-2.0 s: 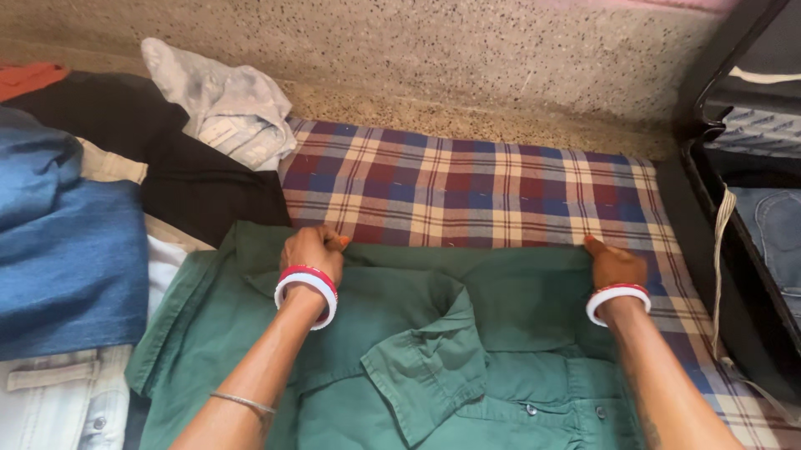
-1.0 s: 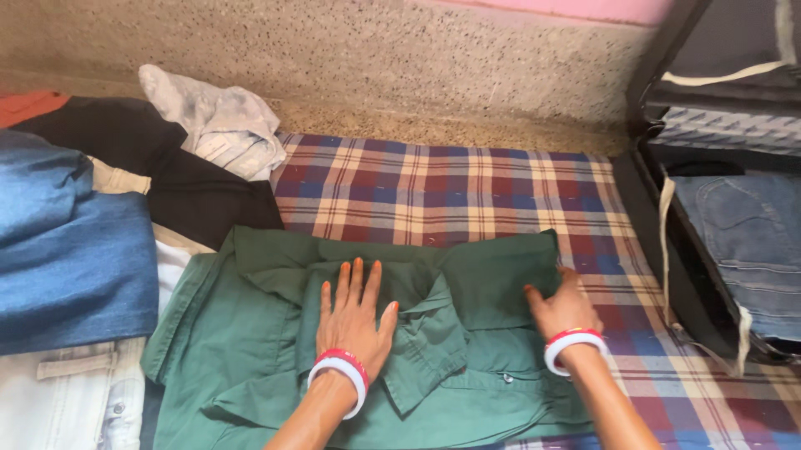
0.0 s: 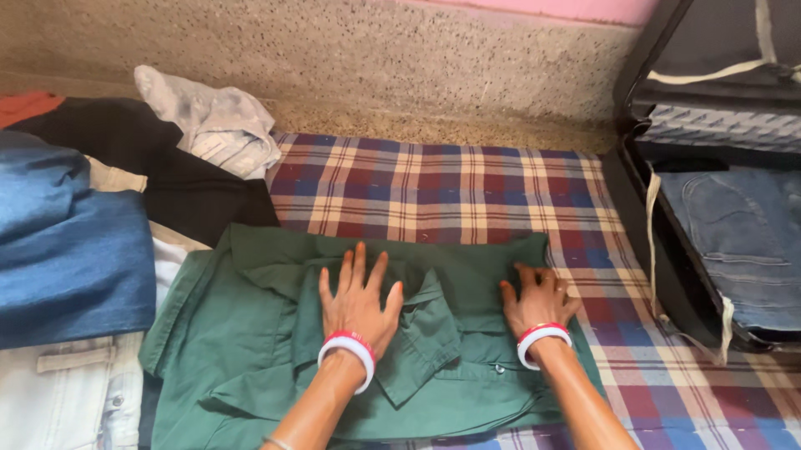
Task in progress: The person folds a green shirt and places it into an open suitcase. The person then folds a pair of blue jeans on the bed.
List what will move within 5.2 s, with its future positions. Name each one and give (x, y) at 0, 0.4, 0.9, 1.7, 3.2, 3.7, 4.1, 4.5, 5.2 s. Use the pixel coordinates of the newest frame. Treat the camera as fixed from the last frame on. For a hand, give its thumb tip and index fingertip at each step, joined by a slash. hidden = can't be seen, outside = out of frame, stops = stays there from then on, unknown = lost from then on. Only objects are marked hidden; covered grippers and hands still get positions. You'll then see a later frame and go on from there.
green button-up shirt: (382, 337) (376, 332) (376, 325) (381, 339) (377, 338) (381, 339) (379, 340) (378, 341) (361, 340)
left hand: (397, 287)/(379, 251) (350, 235)/(329, 225) (342, 233)/(335, 236) (396, 313)/(379, 272) (358, 315)/(343, 279) (361, 314)/(346, 278) (365, 320)/(349, 282) (366, 322)/(350, 285) (468, 351)/(443, 296)
right hand: (505, 287)/(521, 266) (543, 235)/(549, 252) (554, 232)/(559, 241) (454, 304)/(464, 274) (375, 377)/(401, 325) (561, 279)/(561, 281) (492, 302)/(499, 273) (481, 322)/(490, 289) (560, 305)/(574, 286)

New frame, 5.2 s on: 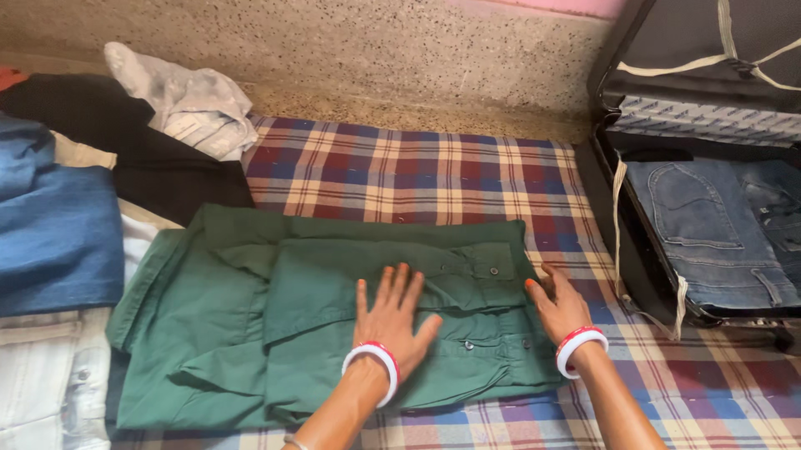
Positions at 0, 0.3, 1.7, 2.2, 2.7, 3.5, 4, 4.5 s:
green button-up shirt: (338, 319) (342, 322) (350, 315) (288, 315) (284, 319) (288, 318) (286, 313) (297, 314)
left hand: (440, 326)/(417, 274) (478, 417)/(471, 320) (425, 311)/(408, 270) (238, 255)/(283, 246) (304, 272)/(259, 244) (287, 288)/(303, 276) (436, 415)/(399, 317) (428, 387)/(428, 338)
right hand: (530, 284)/(544, 266) (533, 259)/(552, 243) (506, 283)/(498, 280) (318, 278)/(350, 251) (342, 301)/(354, 260) (391, 272)/(416, 244) (409, 242)/(420, 233) (400, 248)/(402, 245)

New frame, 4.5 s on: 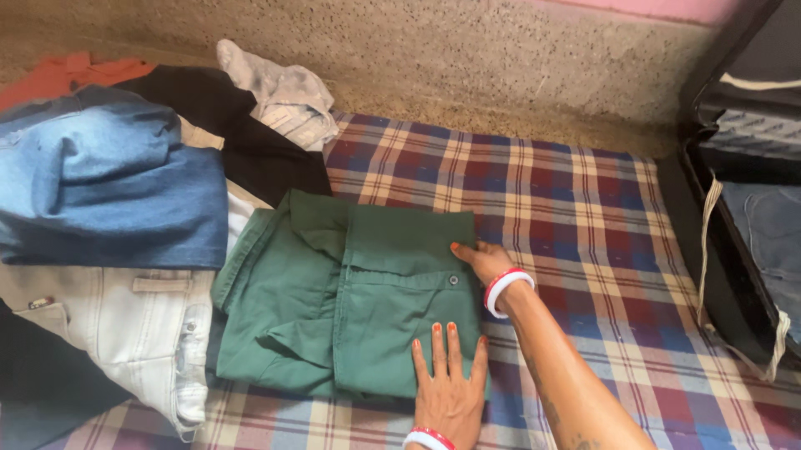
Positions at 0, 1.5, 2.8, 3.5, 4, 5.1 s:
green button-up shirt: (354, 300) (457, 305) (450, 302) (455, 309) (453, 302) (364, 288)
left hand: (475, 383)/(478, 335) (550, 383)/(560, 334) (379, 250)/(376, 251) (476, 310)/(474, 269) (538, 333)/(538, 282) (278, 230)/(299, 236)
right hand: (454, 246)/(454, 245) (566, 298)/(581, 270) (489, 339)/(481, 326) (546, 321)/(551, 301) (641, 294)/(648, 300) (292, 260)/(338, 235)

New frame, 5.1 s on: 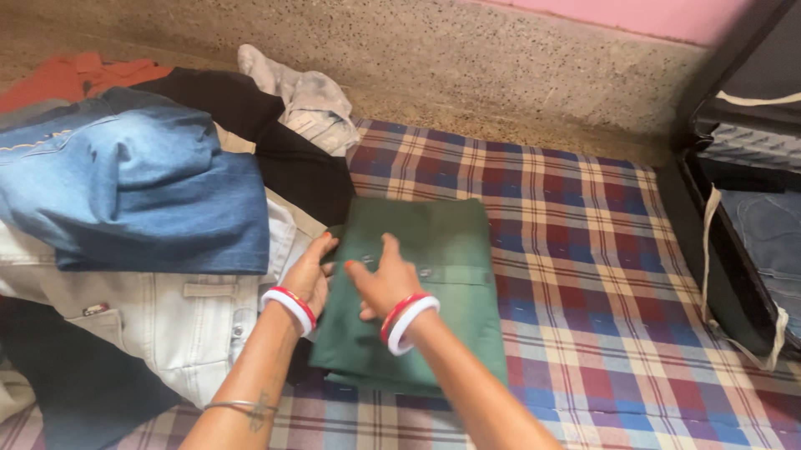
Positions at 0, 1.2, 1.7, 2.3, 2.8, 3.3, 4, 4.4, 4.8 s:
green button-up shirt: (411, 294) (421, 295) (428, 298) (421, 298) (416, 301) (426, 292) (431, 287) (495, 252) (534, 281)
left hand: (325, 236)/(339, 243) (424, 265)/(420, 233) (426, 263)/(422, 230) (446, 315)/(450, 268) (429, 416)/(444, 311) (429, 392)/(465, 326) (426, 343)/(461, 293) (481, 228)/(535, 210) (452, 231)/(440, 221)
right hand: (351, 267)/(387, 243) (451, 253)/(466, 225) (468, 258)/(479, 230) (485, 340)/(499, 295) (515, 341)/(508, 294) (523, 324)/(523, 278) (504, 310)/(496, 265) (566, 262)/(560, 234) (647, 192)/(658, 180)

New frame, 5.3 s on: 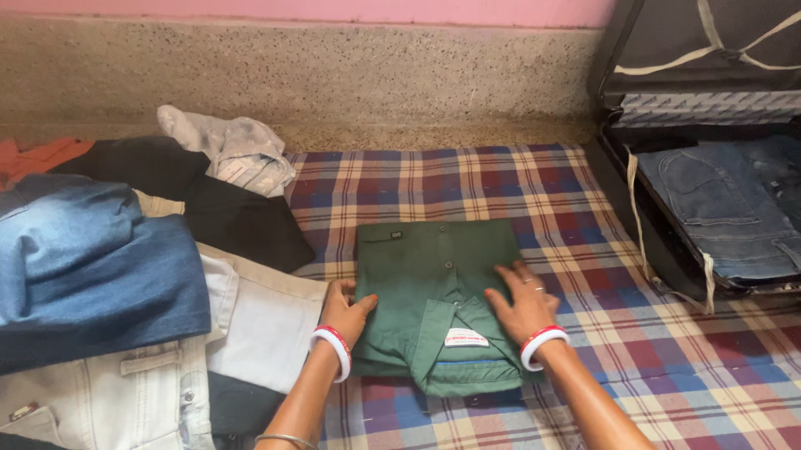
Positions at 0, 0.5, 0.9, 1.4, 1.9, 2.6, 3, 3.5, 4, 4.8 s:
green button-up shirt: (441, 302) (447, 281) (443, 284) (448, 282) stops
left hand: (375, 299)/(355, 279) (392, 287)/(367, 244) (379, 287)/(347, 255) (440, 264)/(428, 237) (437, 270)/(427, 238) (449, 262)/(433, 232) (426, 240)/(411, 211) (416, 257)/(384, 230) (415, 281)/(373, 259) (453, 261)/(432, 233)
right hand: (489, 296)/(503, 266) (504, 281)/(533, 244) (507, 286)/(529, 253) (465, 241)/(474, 214) (434, 246)/(439, 217) (474, 258)/(500, 235) (474, 254)/(495, 231) (473, 256)/(494, 233) (473, 259)/(494, 235) (453, 254)/(463, 228)

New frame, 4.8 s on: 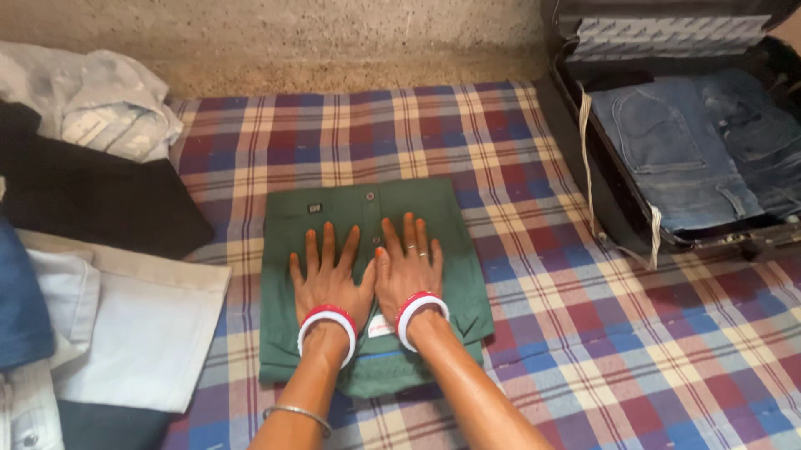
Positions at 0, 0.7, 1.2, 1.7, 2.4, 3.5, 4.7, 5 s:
green button-up shirt: (370, 281) (378, 288) (368, 288) (371, 288) (374, 283) (365, 282) (367, 335) (365, 338)
left hand: (377, 261)/(352, 227) (378, 270)/(354, 231) (361, 297)/(346, 257) (361, 299)/(346, 256) (365, 298)/(350, 254) (291, 245)/(263, 202) (288, 312)/(246, 251) (294, 325)/(281, 274)
right hand: (378, 251)/(390, 218) (405, 248)/(438, 219) (405, 301)/(433, 265) (433, 318)/(442, 282) (381, 332)/(375, 288) (441, 251)/(460, 213) (432, 316)/(442, 258) (432, 325)/(425, 289)

